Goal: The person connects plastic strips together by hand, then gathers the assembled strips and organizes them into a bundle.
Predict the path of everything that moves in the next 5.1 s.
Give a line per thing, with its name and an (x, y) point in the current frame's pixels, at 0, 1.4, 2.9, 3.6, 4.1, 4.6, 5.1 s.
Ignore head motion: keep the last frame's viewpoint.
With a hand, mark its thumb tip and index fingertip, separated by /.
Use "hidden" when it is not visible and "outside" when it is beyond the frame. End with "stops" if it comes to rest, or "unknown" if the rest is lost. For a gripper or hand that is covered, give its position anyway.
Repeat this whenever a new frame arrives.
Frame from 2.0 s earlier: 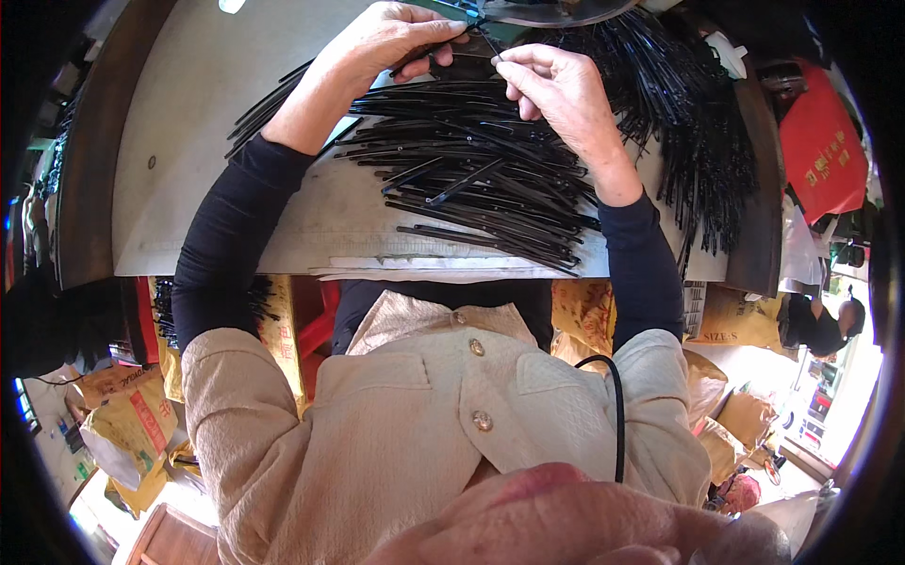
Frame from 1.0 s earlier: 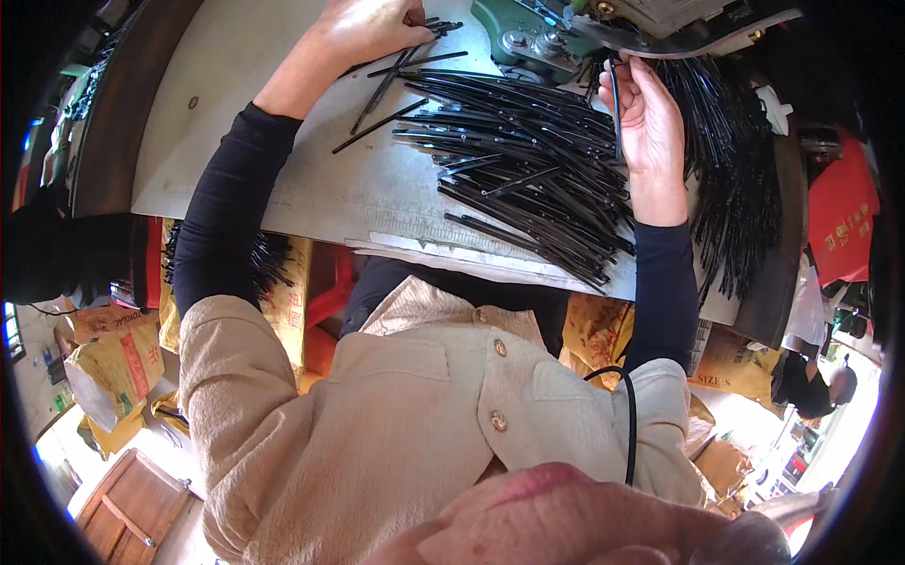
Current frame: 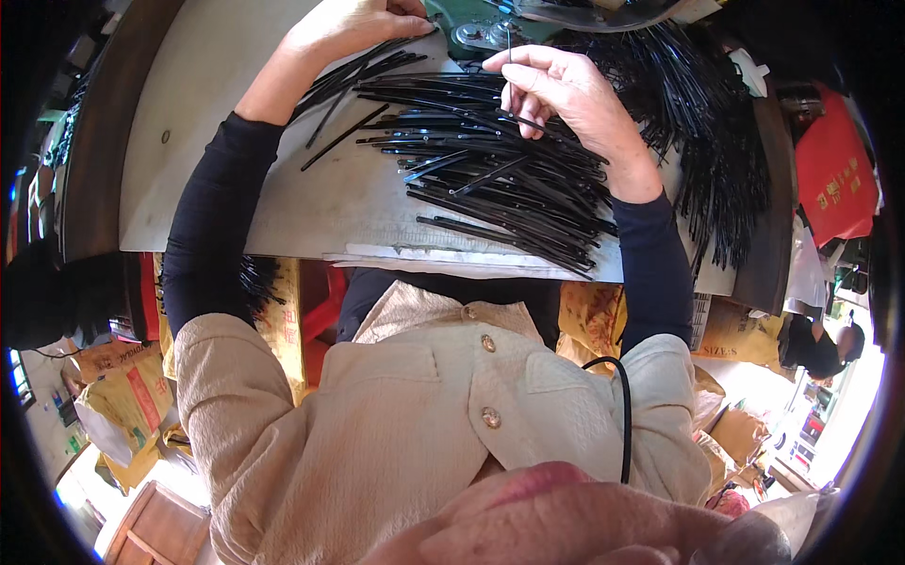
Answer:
short black strip with wire link: (544, 131) (558, 131) (532, 27) (567, 41) hidden hidden hidden
long black strip: (353, 68) (419, 85) (458, 26) (524, 47) hidden hidden hidden
short black strip with wire link: hidden hidden hidden hidden (368, 54) (354, 45) (423, 50)
left hand: (426, 26)/(414, 18) (493, 30)/(480, 41) (470, 19)/(457, 34) (484, 53)/(466, 67) (371, 60)/(359, 50) (378, 48)/(380, 28) (451, 41)/(451, 23)
right hand: (513, 69)/(489, 72) (519, 64)/(494, 63) (584, 39)/(561, 29) (634, 45)/(617, 33) (614, 84)/(620, 78) (607, 65)/(608, 56) (569, 67)/(570, 56)

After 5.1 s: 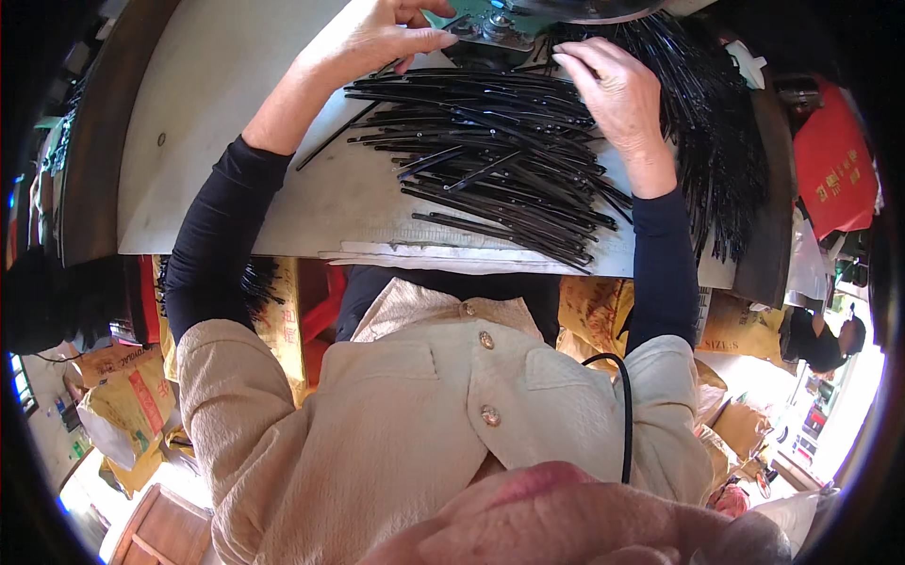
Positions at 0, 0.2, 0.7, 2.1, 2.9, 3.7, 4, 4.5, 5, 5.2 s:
short black strip with wire link: (417, 45) (429, 49) (469, 35) (457, 28) (569, 74) (546, 119) (552, 121) stops
long black strip: hidden hidden hidden hidden (346, 71) (399, 65) (404, 58) (404, 54) (404, 59) (403, 61)
left hand: (446, 35)/(445, 18) (444, 43)/(448, 38) (468, 50)/(455, 55) (461, 19)/(461, 43) (378, 38)/(370, 33) (441, 49)/(441, 27) stops
right hand: (565, 60)/(566, 49) (537, 64)/(531, 51) (523, 68)/(507, 55) (536, 46)/(517, 37) (611, 32)/(590, 23) (510, 64)/(490, 64) stops

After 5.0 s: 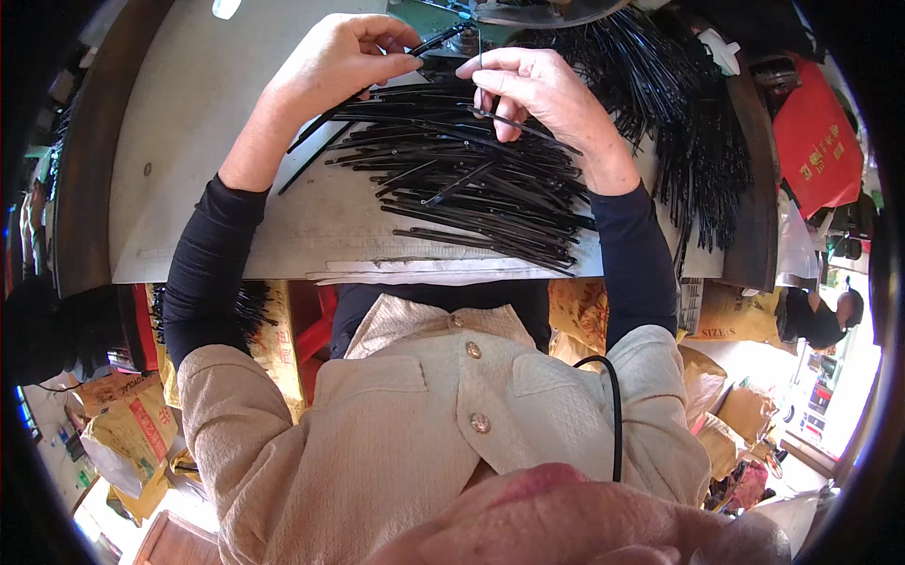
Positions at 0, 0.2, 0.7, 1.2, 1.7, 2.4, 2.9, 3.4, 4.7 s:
short black strip with wire link: (526, 129) (528, 130) (515, 131) (469, 72) (490, 53) (492, 28) (546, 48) hidden hidden
long black strip: (375, 79) (374, 81) (371, 91) (414, 101) (433, 67) (416, 36) (480, 43) hidden hidden
short black strip with wire link: hidden hidden hidden hidden hidden hidden hidden (302, 41) (411, 65)
left hand: (411, 61)/(412, 41) (412, 62)/(411, 43) (425, 64)/(413, 83) (450, 94)/(432, 110) (449, 76)/(423, 90) (431, 26)/(424, 47) (434, 43)/(428, 57) (324, 40)/(313, 33) (427, 55)/(429, 48)
right hand: (482, 77)/(465, 77) (483, 78)/(465, 77) (477, 78)/(455, 80) (473, 87)/(461, 80) (510, 52)/(488, 51) (541, 31)/(524, 28) (605, 25)/(584, 19) (581, 76)/(589, 70) (524, 73)/(525, 66)

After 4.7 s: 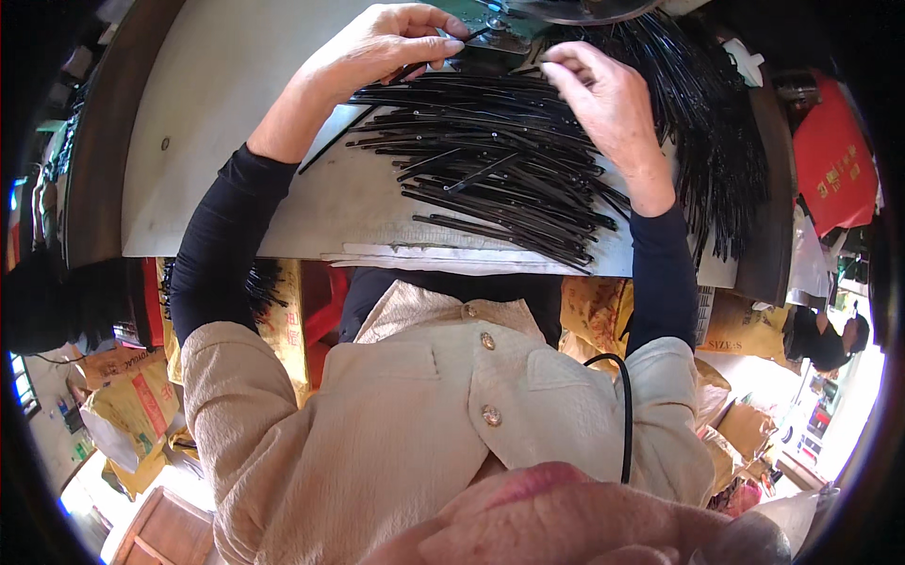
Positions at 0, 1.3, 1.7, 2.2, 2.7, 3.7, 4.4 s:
short black strip with wire link: (438, 52) (441, 42) (443, 43) (549, 80) (570, 77) (549, 121) (553, 125)
long black strip: hidden hidden hidden hidden (337, 80) (403, 82) (402, 80)
left hand: (455, 43)/(458, 37) (464, 29)/(468, 22) (471, 30)/(464, 41) (474, 50)/(458, 45) (377, 49)/(371, 47) (474, 22)/(469, 20) (473, 26)/(469, 20)
right hand: (551, 68)/(552, 61) (526, 51)/(512, 48) (529, 52)/(516, 47) (599, 33)/(577, 24) (604, 29)/(581, 22) (510, 50)/(490, 54) (512, 53)/(494, 56)

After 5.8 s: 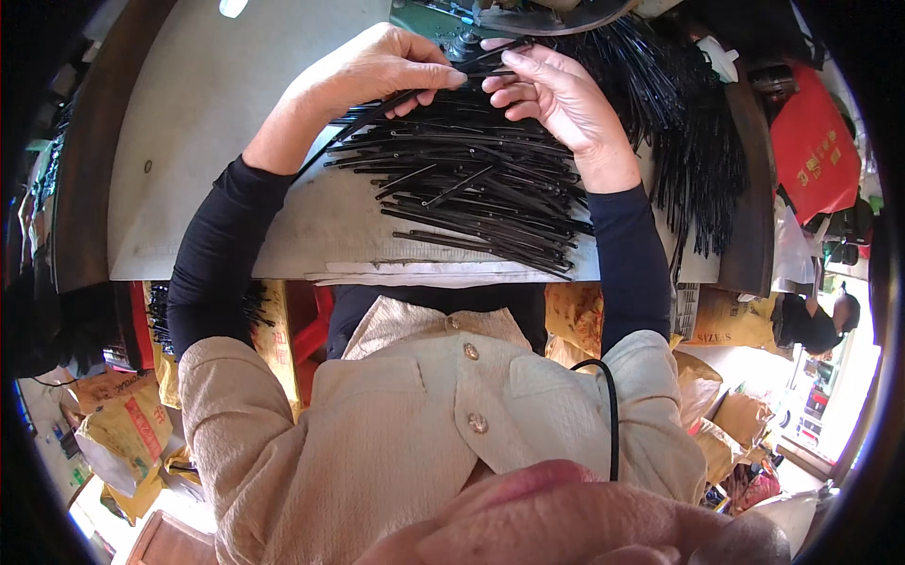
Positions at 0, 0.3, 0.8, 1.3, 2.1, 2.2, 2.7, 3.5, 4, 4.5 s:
short black strip with wire link: (488, 56) (501, 37) (498, 31) (496, 31) hidden hidden hidden hidden hidden hidden
long black strip: (417, 88) (423, 42) (422, 33) (427, 34) hidden hidden hidden hidden hidden hidden
few loose black strips: hidden hidden hidden hidden (321, 105) (318, 106) (300, 99) (386, 13) hidden hidden
left hand: (465, 80)/(446, 91) (432, 35)/(409, 60) (425, 27)/(414, 44) (430, 26)/(416, 48) (324, 139)/(324, 91) (326, 122)/(324, 88) (297, 104)/(293, 93) (380, 13)/(372, 5) (466, 9)/outside (400, 106)/(431, 99)
right hand: (515, 57)/(489, 56) (553, 40)/(528, 35) (550, 38)/(527, 31) (560, 40)/(542, 36) (510, 123)/(504, 88) (475, 136)/(474, 82) (459, 151)/(463, 101) (490, 160)/(494, 116) (528, 170)/(538, 126) (498, 246)/(494, 158)

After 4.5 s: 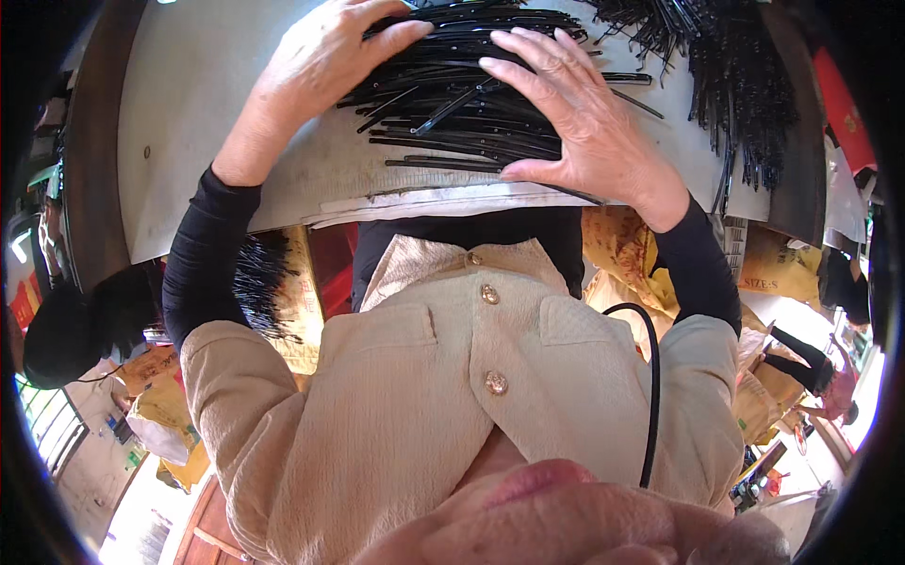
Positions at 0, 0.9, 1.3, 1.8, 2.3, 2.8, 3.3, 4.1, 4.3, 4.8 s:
bundle of black strips: (460, 88) (442, 94) (464, 86) outside (652, 24) (661, 26) (655, 47) (608, 28) (608, 41) (615, 51)
left hand: (382, 35)/(415, 21) (404, 72)/(406, 56) (271, 52)/(290, 49) (731, 81)/outside (702, 78)/outside (708, 62)/(695, 11) (677, 18)/(651, 0) (581, 40)/(585, 47) (568, 53)/(574, 56) (580, 72)/(584, 79)
right hand: (510, 170)/(486, 69) (479, 100)/(459, 66) (525, 114)/(520, 64) outside (594, 53)/(673, 4) (591, 57)/(649, 6) (654, 86)/(668, 34) (614, 55)/(621, 6) (612, 63)/(627, 8) outside

